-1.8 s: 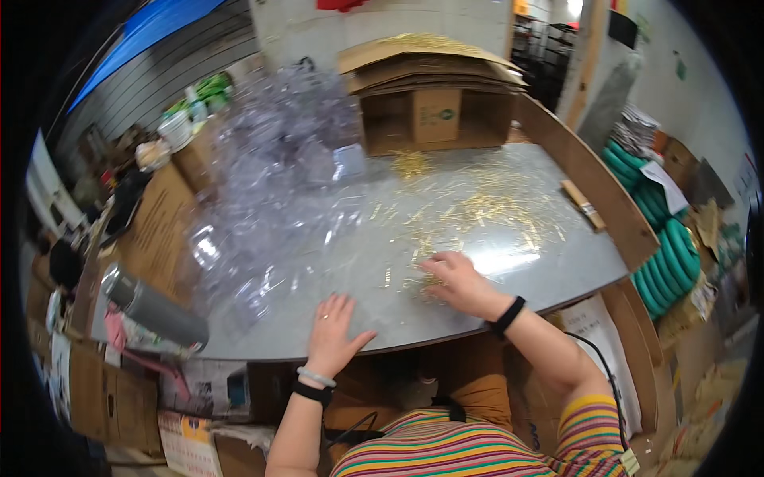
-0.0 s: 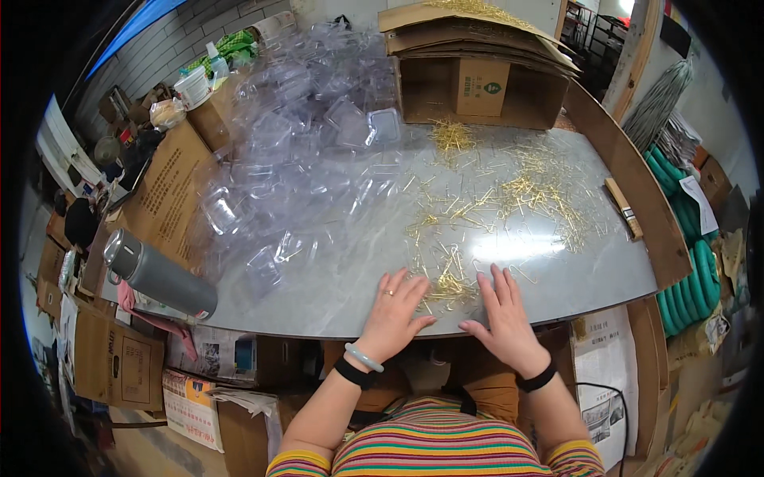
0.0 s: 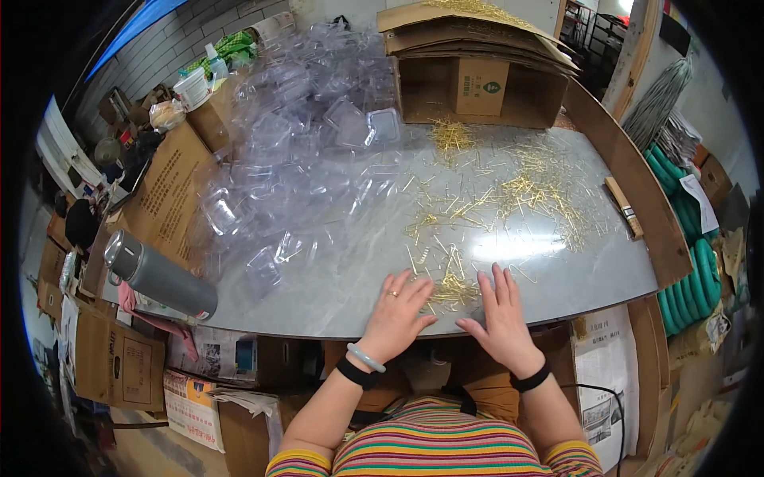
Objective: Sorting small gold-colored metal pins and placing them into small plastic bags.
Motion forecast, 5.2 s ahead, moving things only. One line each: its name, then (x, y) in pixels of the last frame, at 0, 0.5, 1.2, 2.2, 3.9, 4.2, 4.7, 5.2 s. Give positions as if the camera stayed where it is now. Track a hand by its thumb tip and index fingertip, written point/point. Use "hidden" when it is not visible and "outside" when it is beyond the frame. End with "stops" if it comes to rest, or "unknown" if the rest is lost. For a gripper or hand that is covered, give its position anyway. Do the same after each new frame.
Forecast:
bunch of gold metal pins: (451, 290) (433, 289) (435, 281) (442, 291) (449, 279) stops
left hand: (431, 322)/(431, 281) (429, 318)/(404, 267) (422, 297)/(413, 269) (416, 315)/(406, 292) (427, 319)/(406, 283) (425, 314)/(405, 278) (397, 359)/(402, 356) (282, 398)/(287, 390)
right hand: (459, 317)/(479, 275) (447, 304)/(444, 281) (449, 296)/(452, 270) (442, 276)/(444, 270) (454, 205)/(451, 201) (455, 207)/(455, 202) (395, 347)/(391, 345) (476, 313)/(470, 300)

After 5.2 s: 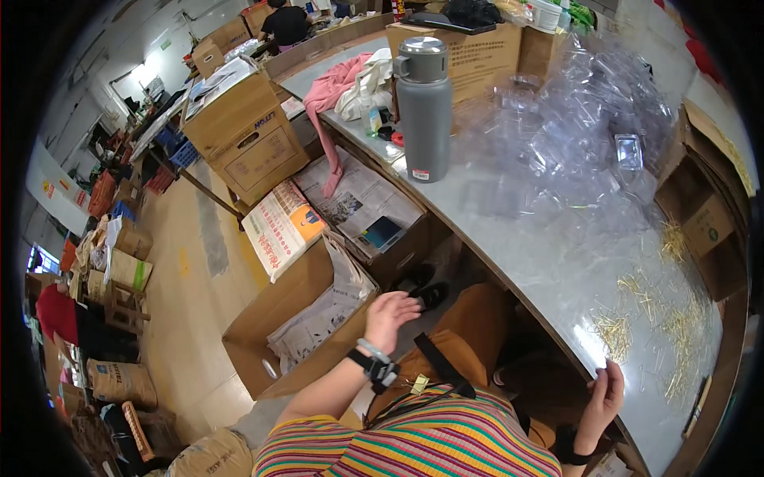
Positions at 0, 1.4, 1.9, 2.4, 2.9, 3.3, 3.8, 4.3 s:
left hand: (400, 297)/(409, 295) (635, 457)/(677, 402) (543, 313)/(568, 287) (553, 334)/(578, 305) (569, 346)/(591, 297) (563, 341)/(588, 306) (570, 346)/(591, 310) (581, 349)/(601, 317)
right hand: (600, 374)/(605, 362) (602, 377)/(610, 375) (596, 372)/(609, 368) (592, 387)/(610, 375) (594, 339)/(615, 329) (592, 348)/(611, 336) (590, 369)/(595, 366) (606, 374)/(610, 371)

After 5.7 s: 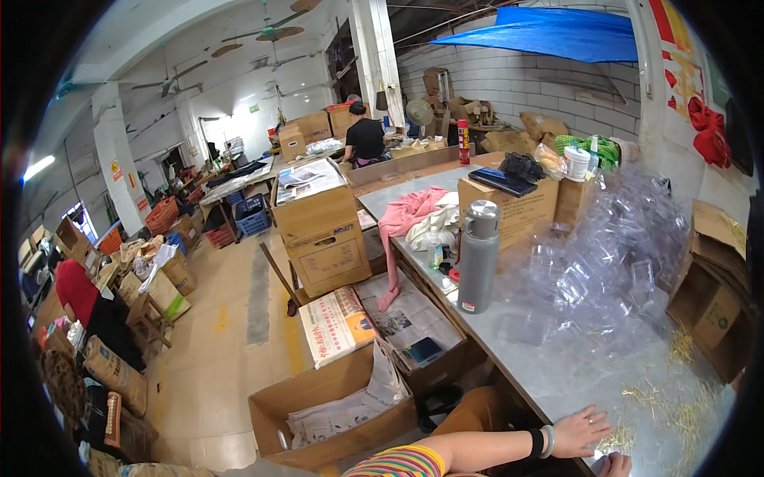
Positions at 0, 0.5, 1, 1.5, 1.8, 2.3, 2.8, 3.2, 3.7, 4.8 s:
bunch of gold metal pins: (616, 438) (623, 431) (610, 441) (600, 437) (600, 440) (601, 445) (598, 438) (593, 433) (596, 440) (586, 438)
left hand: (588, 456)/(609, 428) (589, 455)/(609, 430) (580, 456)/(601, 430) (574, 453)/(598, 416) (572, 455)/(596, 422) (577, 456)/(602, 435) (576, 457)/(602, 418) (573, 452)/(599, 411) (572, 448)/(596, 418) (564, 452)/(595, 416)
right hand: (607, 462)/(611, 456) (597, 457)/(613, 443) (595, 460)/(615, 441) (590, 466)/(610, 435) (600, 472)/(617, 449) (614, 430)/(616, 415) (613, 440)/(627, 418) (599, 441)/(607, 415) (599, 461)/(623, 436) (586, 456)/(604, 435)

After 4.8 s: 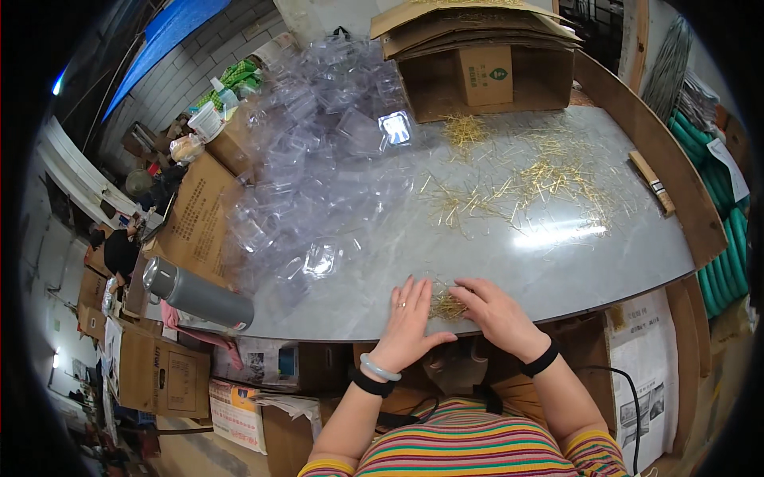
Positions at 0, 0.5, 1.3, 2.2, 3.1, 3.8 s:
bunch of gold metal pins: (446, 304) (461, 300) (470, 300) (451, 303) (457, 304) (449, 302)
left hand: (446, 330)/(431, 280) (464, 318)/(460, 277) (471, 319)/(468, 286) (447, 326)/(438, 275) (459, 324)/(449, 271) (454, 321)/(438, 263)
right hand: (467, 316)/(458, 288) (476, 311)/(471, 278) (491, 302)/(493, 297) (467, 318)/(463, 286) (465, 321)/(460, 280) (452, 321)/(452, 277)

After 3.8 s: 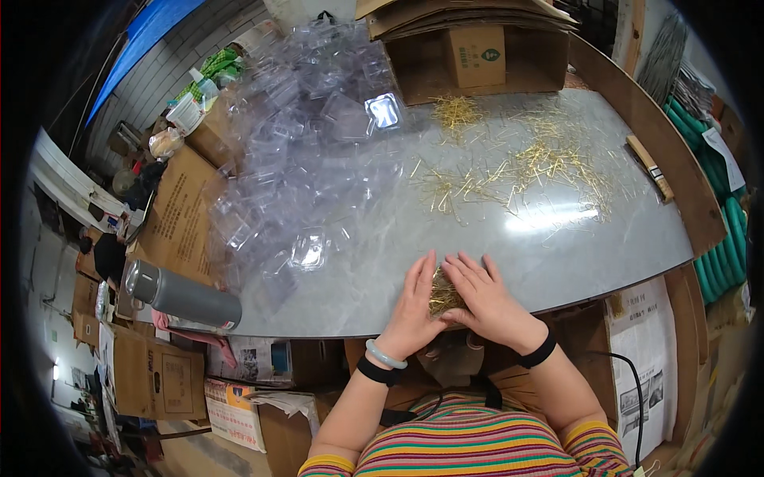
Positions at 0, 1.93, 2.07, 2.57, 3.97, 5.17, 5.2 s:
left hand: (450, 312)/(432, 252) (461, 326)/(439, 267) (459, 318)/(440, 263) (453, 321)/(433, 252) (439, 320)/(421, 273) (428, 315)/(416, 272) (429, 313)/(417, 270)
right hand: (447, 313)/(447, 266) (463, 306)/(463, 264) (476, 312)/(480, 265) (465, 312)/(455, 270) (458, 307)/(454, 266) (448, 303)/(441, 278) (448, 301)/(441, 276)

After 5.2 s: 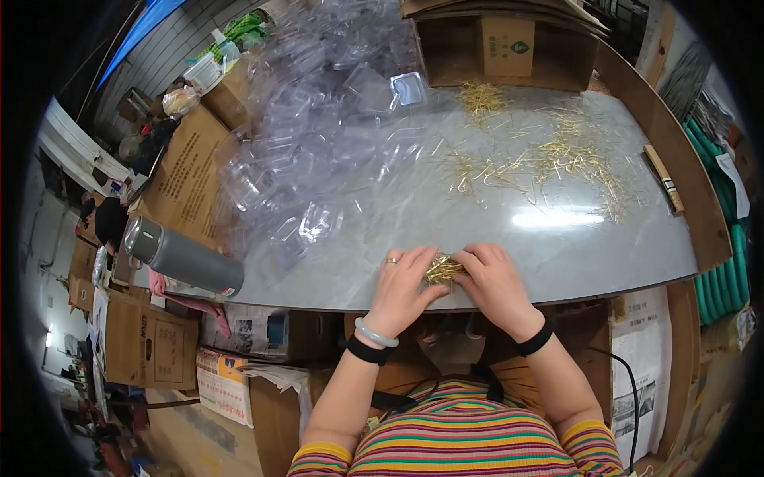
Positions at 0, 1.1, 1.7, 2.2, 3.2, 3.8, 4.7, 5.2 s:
bunch of gold metal pins: (443, 270) (465, 272) (469, 268) (464, 272) (459, 267) (445, 274) stops
small clear plastic container: hidden hidden hidden hidden (352, 212) (352, 212) (354, 208) (361, 246)
left hand: (440, 293)/(432, 248) (449, 290)/(455, 255) (459, 293)/(461, 252) (455, 291)/(456, 250) (453, 281)/(448, 244) (442, 290)/(437, 253) (365, 231)/(368, 206) (355, 273)/(346, 250)
right hand: (460, 283)/(456, 257) (473, 320)/(469, 315) (481, 287)/(483, 274) (479, 298)/(475, 277) (479, 291)/(469, 246) (465, 290)/(459, 262) (457, 283)/(453, 248) (462, 287)/(453, 263)

